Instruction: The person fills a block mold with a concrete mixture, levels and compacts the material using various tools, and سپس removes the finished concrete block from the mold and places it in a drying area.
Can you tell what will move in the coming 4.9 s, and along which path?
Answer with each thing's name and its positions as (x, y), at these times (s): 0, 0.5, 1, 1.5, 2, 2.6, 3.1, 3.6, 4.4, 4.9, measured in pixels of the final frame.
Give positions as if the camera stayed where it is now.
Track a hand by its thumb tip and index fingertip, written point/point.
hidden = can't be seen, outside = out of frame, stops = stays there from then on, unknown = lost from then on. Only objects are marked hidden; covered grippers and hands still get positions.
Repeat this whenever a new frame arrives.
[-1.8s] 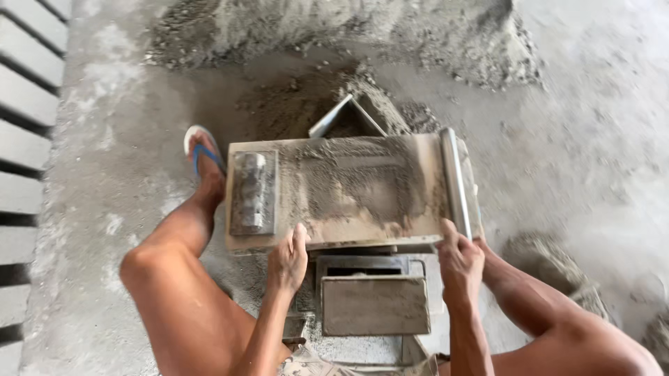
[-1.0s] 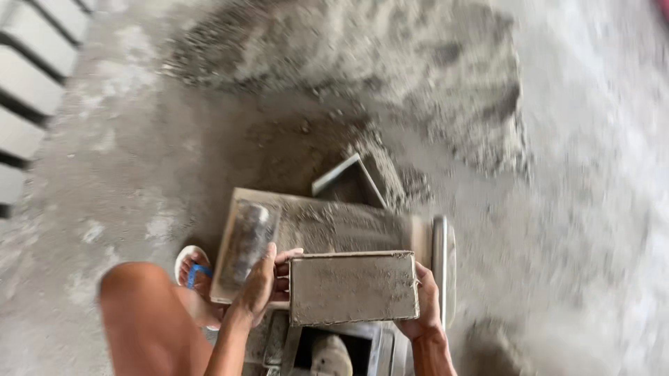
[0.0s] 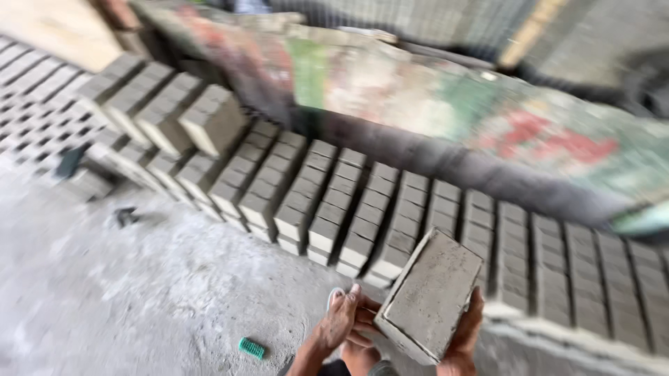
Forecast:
freshly molded concrete block: (431, 296) (254, 178) (111, 64) (149, 113) (187, 145) (186, 139) (187, 141) (187, 141) hidden hidden
black rectangular base plate: hidden hidden hidden hidden hidden hidden (184, 167) (136, 172) outside outside
left hand: (360, 288)/(384, 315) (187, 171)/(211, 163) (97, 62)/(128, 66) (140, 110)/(158, 118) (181, 145)/(190, 148) (181, 133)/(190, 139) (184, 179)/(178, 173) (131, 127)/(151, 142) outside outside
right hand: (478, 292)/(435, 278) (290, 164)/(276, 170) (168, 80)/(150, 88) (175, 129)/(186, 135) (212, 154)/(207, 156) (208, 149)/(206, 152) (185, 149)/(184, 152) (152, 151)/(171, 168) outside outside

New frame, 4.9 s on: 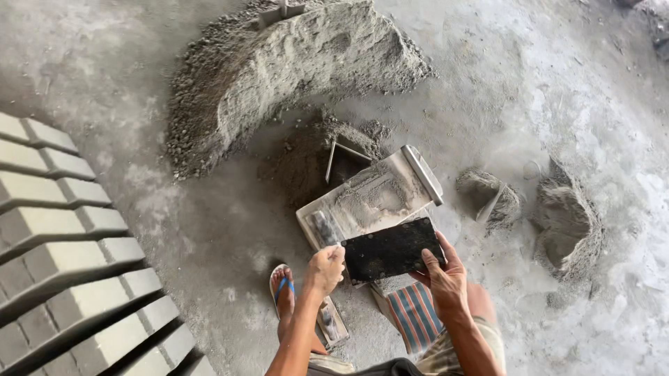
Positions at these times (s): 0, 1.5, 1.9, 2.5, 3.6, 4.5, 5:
black rectangular base plate: (392, 251) (377, 206) stops
metal block mold with handles: (396, 248) (396, 248) (396, 248) (396, 248) (396, 248) (401, 232) (384, 206)
striped folding stool: (416, 316) (428, 285) (428, 288) (415, 262) (415, 278) hidden hidden
left hand: (342, 254)/(345, 255) (391, 279)/(397, 291) (390, 283)/(382, 298) (388, 253)/(380, 260) (379, 257)/(376, 254) (355, 245)/(364, 254) (340, 220)/(348, 226)
right hand: (426, 259)/(438, 238) (451, 260)/(449, 254) (447, 257)/(449, 248) (428, 229)/(425, 218) (427, 238)/(421, 236) (434, 200)/(432, 207) (416, 177)/(411, 182)

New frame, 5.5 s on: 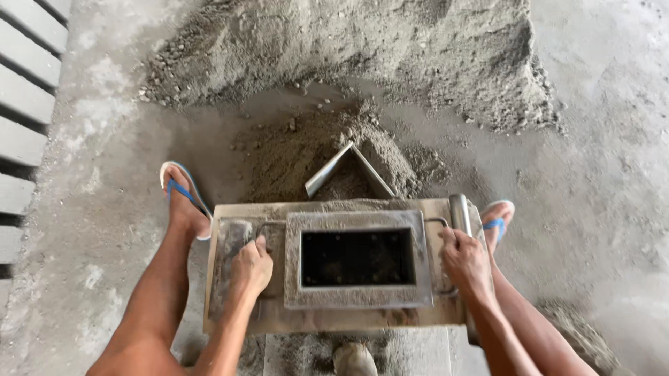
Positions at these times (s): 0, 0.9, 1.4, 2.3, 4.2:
flat metal scraper: (328, 169) (218, 155) (305, 118) (309, 163) (358, 234)
flat metal scraper: (373, 172) (409, 124) (340, 116) (369, 172) (376, 297)
left hand: (255, 243)/(265, 253) (215, 151)/(211, 160) (301, 136)/(299, 139) (310, 184)/(310, 184) (321, 231)/(338, 233)
right hand: (444, 235)/(438, 241) (417, 114)/(416, 117) (353, 119)/(344, 118) (373, 183)/(369, 188) (403, 296)/(404, 295)

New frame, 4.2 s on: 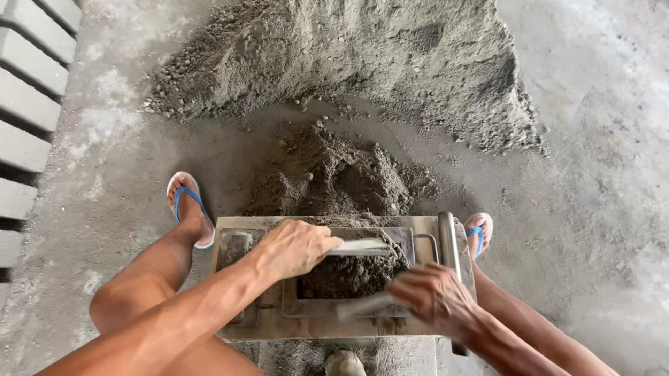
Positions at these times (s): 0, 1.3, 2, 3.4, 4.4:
flat metal scraper: (353, 248) (313, 191) (319, 237) (303, 138) (292, 135)
flat metal scraper: (368, 306) (337, 218) (397, 247) (350, 172) (331, 179)
left hand: (320, 244)/(336, 246) (308, 241)/(300, 229) (316, 282)/(316, 272) (291, 177)/(292, 171) (287, 164)/(288, 159)
right hand: (392, 306)/(394, 305) (374, 226)/(357, 227) (421, 286)/(410, 247) (373, 185)/(369, 182) (340, 183)/(340, 189)

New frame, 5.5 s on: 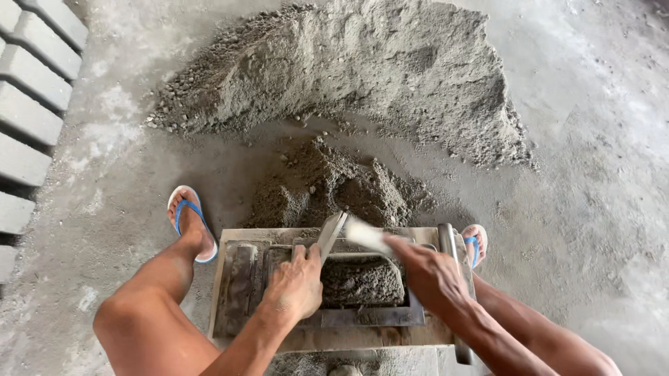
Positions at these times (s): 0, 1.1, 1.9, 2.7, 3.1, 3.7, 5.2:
flat metal scraper: (329, 236) (246, 281) (347, 184) (333, 194) stops
flat metal scraper: (368, 236) (455, 313) (377, 188) stops
wooden tamper block with handle: hidden hidden hidden outside outside (37, 353) (372, 309)
steel pipe: (454, 287) (454, 287) (454, 287) (454, 287) (454, 287) (454, 287) (413, 320)
left hand: (310, 288)/(315, 257) (242, 311)/(237, 285) (341, 202)/(336, 197) (154, 351)/(139, 339) outside (221, 295)/(209, 255) (350, 317)/(338, 248)
right hand: (407, 265)/(384, 248) (469, 327)/(465, 298) (390, 208)/(393, 197) (100, 339)/(115, 335) outside (341, 229)/(345, 218) (400, 312)/(402, 318)

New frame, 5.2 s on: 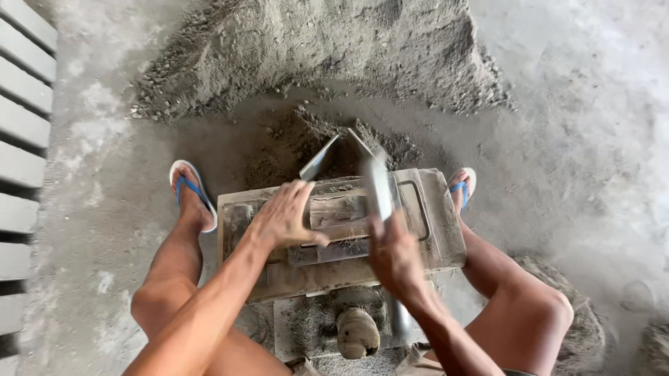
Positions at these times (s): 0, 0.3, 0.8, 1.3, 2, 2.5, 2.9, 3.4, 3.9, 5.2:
wooden tamper block with handle: (337, 214) (332, 212) (331, 217) (327, 213) (336, 215) (351, 196) (350, 205) (317, 204) outside hidden
steel pipe: (385, 235) (398, 190) (401, 171) (376, 215) (380, 227) (420, 242) (412, 229) (407, 219) stops
left hand: (336, 251)/(320, 196) (315, 263)/(309, 208) (323, 264)/(310, 206) (322, 262)/(309, 204) (321, 262)/(313, 206) (364, 243)/(353, 198) (369, 240)/(354, 213) (347, 230)/(336, 202) (141, 374)/(117, 346) (327, 256)/(314, 225)
right hand: (368, 223)/(374, 234) (393, 187)/(386, 202) (391, 193)/(396, 186) (368, 226)/(363, 231) (374, 225)/(368, 238) (410, 221)/(406, 245) (435, 241)/(432, 255) (373, 225)/(357, 187) (120, 371)/(86, 353) (330, 232)/(333, 200)

